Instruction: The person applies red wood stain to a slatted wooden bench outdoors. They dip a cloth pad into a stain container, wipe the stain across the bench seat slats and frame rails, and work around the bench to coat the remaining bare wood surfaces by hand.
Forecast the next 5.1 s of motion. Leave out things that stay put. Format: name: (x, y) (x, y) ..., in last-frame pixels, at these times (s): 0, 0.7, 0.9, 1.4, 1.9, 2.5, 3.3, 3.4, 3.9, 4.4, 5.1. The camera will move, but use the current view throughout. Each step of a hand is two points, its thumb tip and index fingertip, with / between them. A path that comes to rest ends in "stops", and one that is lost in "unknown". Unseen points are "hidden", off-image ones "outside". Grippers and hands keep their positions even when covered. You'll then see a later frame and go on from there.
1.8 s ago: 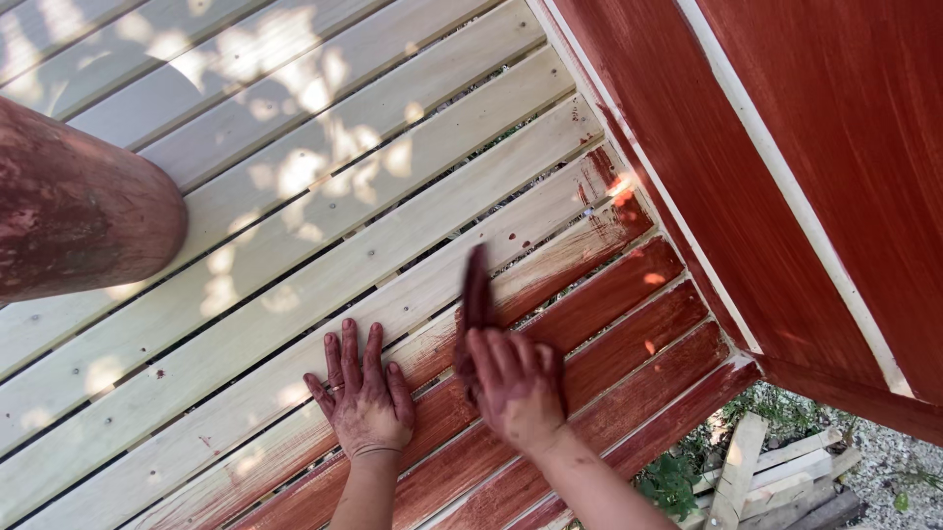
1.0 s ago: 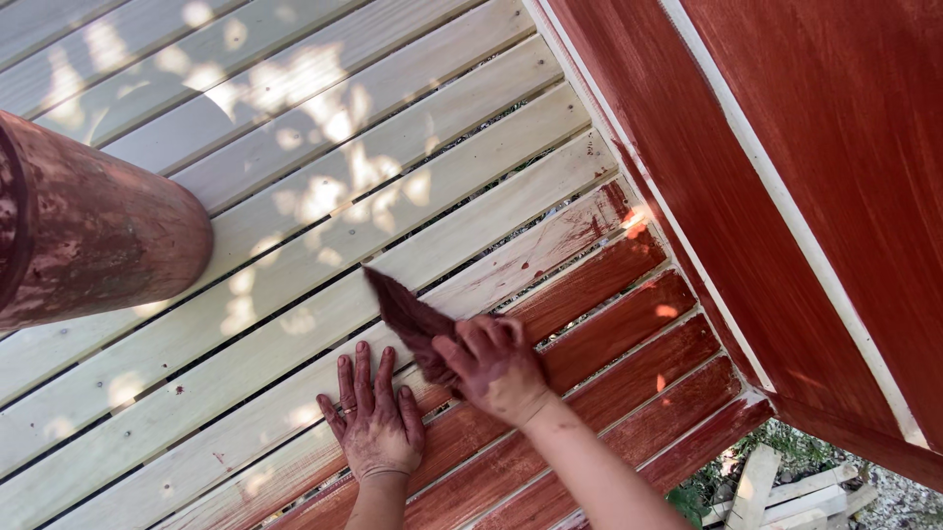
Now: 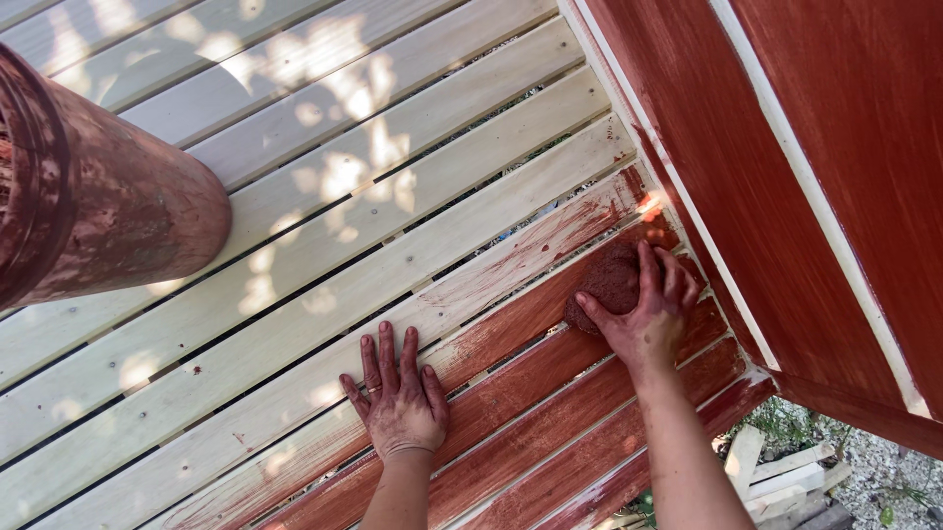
red-stained cloth pad: (610, 286) (626, 222) (454, 314) (574, 204) (616, 188) (465, 312) (572, 185) (574, 182) (85, 454) (451, 240) (93, 436)
left hand: (426, 372)/(410, 330) (431, 375)/(414, 333) (432, 374)/(399, 332) (420, 370)/(380, 332) (409, 361)/(363, 325) (360, 361)/(326, 326) (185, 525)/(130, 526) (186, 525)/(131, 529) (215, 511)/(161, 509) (203, 516)/(157, 510) (211, 517)/(165, 510)
right hand: (569, 303)/(641, 236) (585, 233)/(642, 193) (444, 350)/(457, 287) (530, 227)/(580, 189) (585, 216)/(619, 165) (455, 355)/(456, 298) (544, 208)/(563, 156) (543, 204)/(569, 160) (84, 513)/(32, 480) (458, 268)/(434, 239) (105, 492)/(47, 461)

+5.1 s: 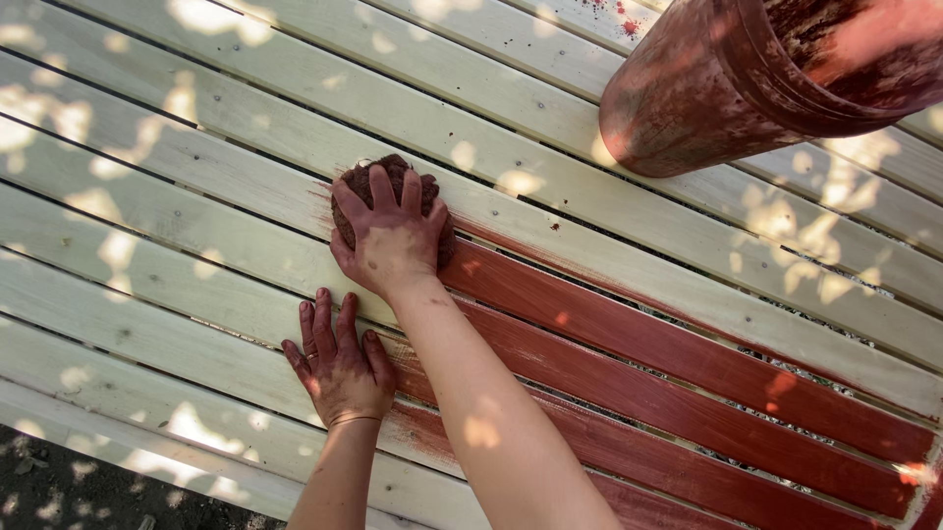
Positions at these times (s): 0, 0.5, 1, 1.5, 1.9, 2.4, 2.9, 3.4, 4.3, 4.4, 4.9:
red-stained cloth pad: (387, 206) (809, 371) (422, 301) (802, 455) (615, 388) (504, 356) (645, 443) (386, 345) (816, 503) (788, 514) (432, 402)
left hand: (368, 334)/(348, 294) (369, 331)/(351, 293) (373, 328)/(351, 289) (367, 329)/(350, 287) (379, 341)/(362, 299) (376, 339)/(359, 296) (359, 356)/(351, 314) (293, 376)/(284, 333) (509, 448)/(510, 406) (486, 448)/(484, 405) (360, 463)/(340, 424)
right hand: (352, 246)/(352, 189) (768, 366)/(805, 351) (390, 340)/(395, 288) (769, 446)/(803, 424) (594, 382)/(629, 367) (484, 377)/(498, 340) (597, 452)/(663, 426) (356, 382)/(401, 328) (772, 509)/(843, 493) (740, 508)/(816, 494) (405, 458)/(416, 379)

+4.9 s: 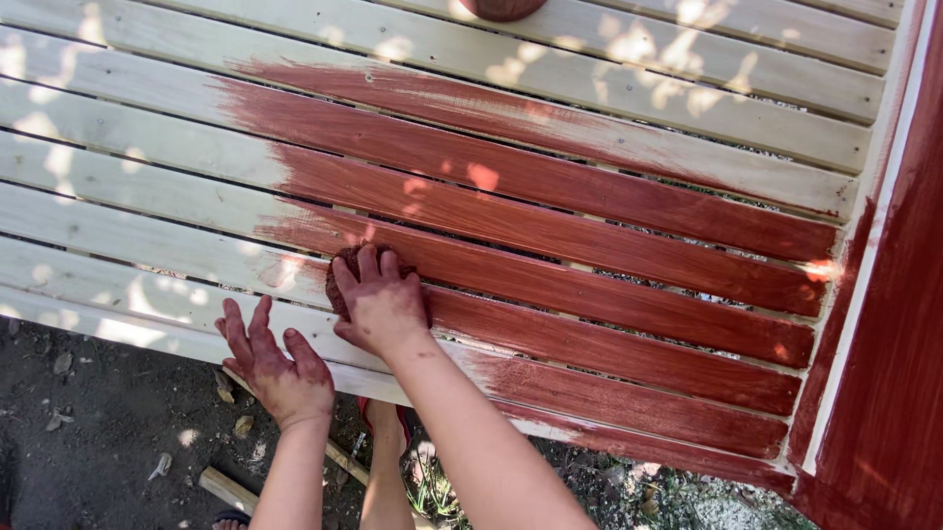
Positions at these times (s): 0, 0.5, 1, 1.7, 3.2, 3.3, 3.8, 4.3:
red-stained cloth pad: (365, 283) (705, 388) (394, 306) (666, 380) (654, 357) (655, 355) (675, 354) (324, 294)
left hand: (296, 330)/(273, 298) (392, 330)/(381, 285) (306, 326)/(278, 298) (457, 357)/(441, 310) (526, 390)/(548, 345) (513, 374)/(524, 328) (291, 325)/(255, 290) (316, 327)/(287, 288)
right hand: (346, 334)/(347, 262) (674, 421)/(675, 362) (377, 340)/(354, 309) (644, 413)/(634, 372) (628, 363)/(657, 337) (629, 364)/(658, 336) (638, 364)/(670, 333) (305, 282)/(337, 272)

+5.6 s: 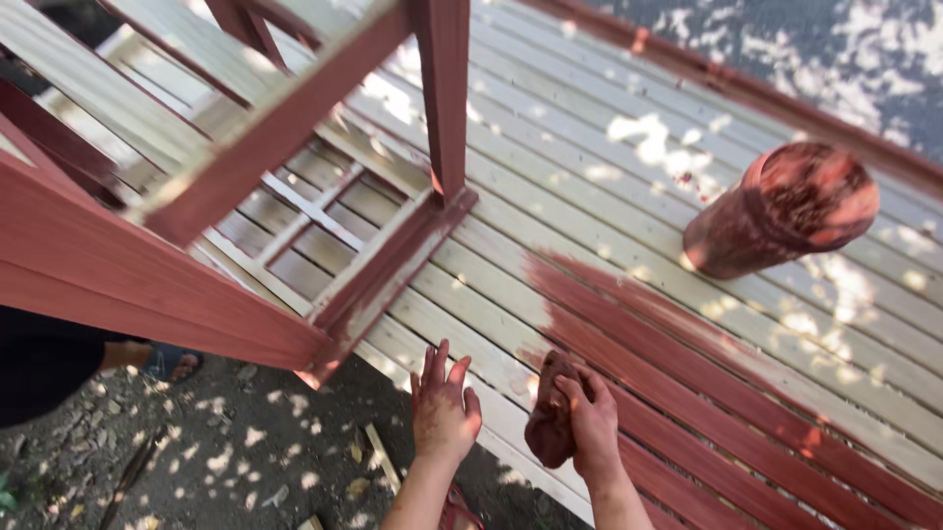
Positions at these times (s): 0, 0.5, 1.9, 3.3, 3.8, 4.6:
red-stained cloth pad: (553, 412) (553, 330) (262, 166) outside (39, 70) (38, 71)
left hand: (469, 393)/(468, 360) (423, 344)/(424, 292) (205, 105)/(219, 71) outside outside outside
right hand: (567, 380)/(567, 371) (633, 298)/(543, 274) (210, 160)/(251, 97) outside (23, 38)/(43, 53) (15, 33)/(43, 43)

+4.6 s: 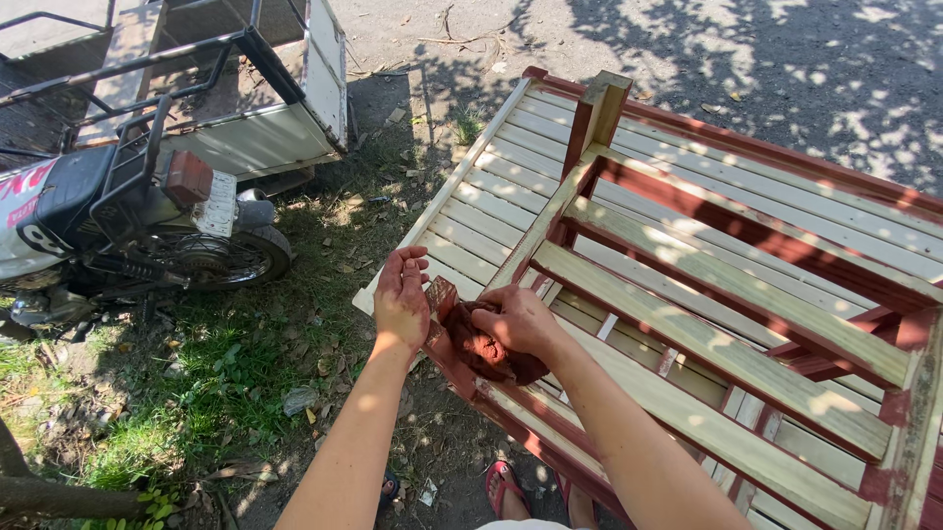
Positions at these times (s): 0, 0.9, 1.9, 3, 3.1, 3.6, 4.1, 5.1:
red-stained cloth pad: (486, 342) (476, 328) (476, 323) (506, 301) (502, 304) (503, 307) (543, 288) (517, 325)
left hand: (411, 259)/(425, 255) (410, 258)/(424, 253) (401, 251)/(418, 246) (402, 256)/(419, 253) (403, 256)/(419, 252) (403, 262)/(419, 258) (401, 265)/(417, 262) (393, 273)/(407, 266)
right hand: (475, 314)/(477, 310) (466, 325)/(473, 295) (473, 344)/(464, 326) (508, 286)/(493, 276) (527, 281)/(511, 272) (529, 290)/(533, 275) (564, 240)/(545, 238) (467, 362)/(453, 348)

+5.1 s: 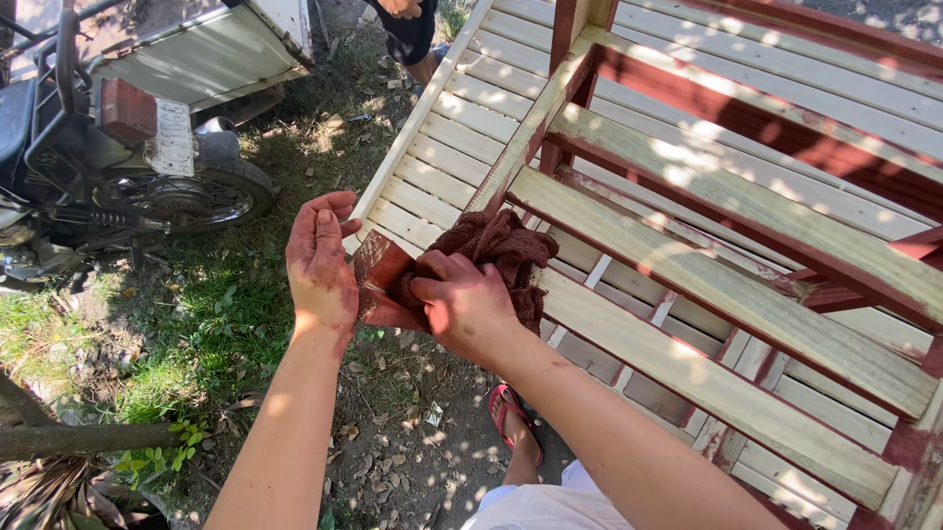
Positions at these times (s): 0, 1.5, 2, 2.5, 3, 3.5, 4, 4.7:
left hand: (326, 209)/(347, 198) (327, 208)/(345, 200) (323, 213)/(341, 203) (318, 213)/(334, 202) (321, 206)/(340, 196) (325, 197)/(349, 188) (335, 193)/(356, 183) (343, 192)/(364, 186)
right hand: (431, 308)/(415, 293) (441, 320)/(415, 300) (423, 323)/(401, 306) (399, 319)/(389, 308) (424, 308)/(408, 299) (441, 299)/(420, 278) (459, 291)/(444, 252) (498, 229)/(480, 207)

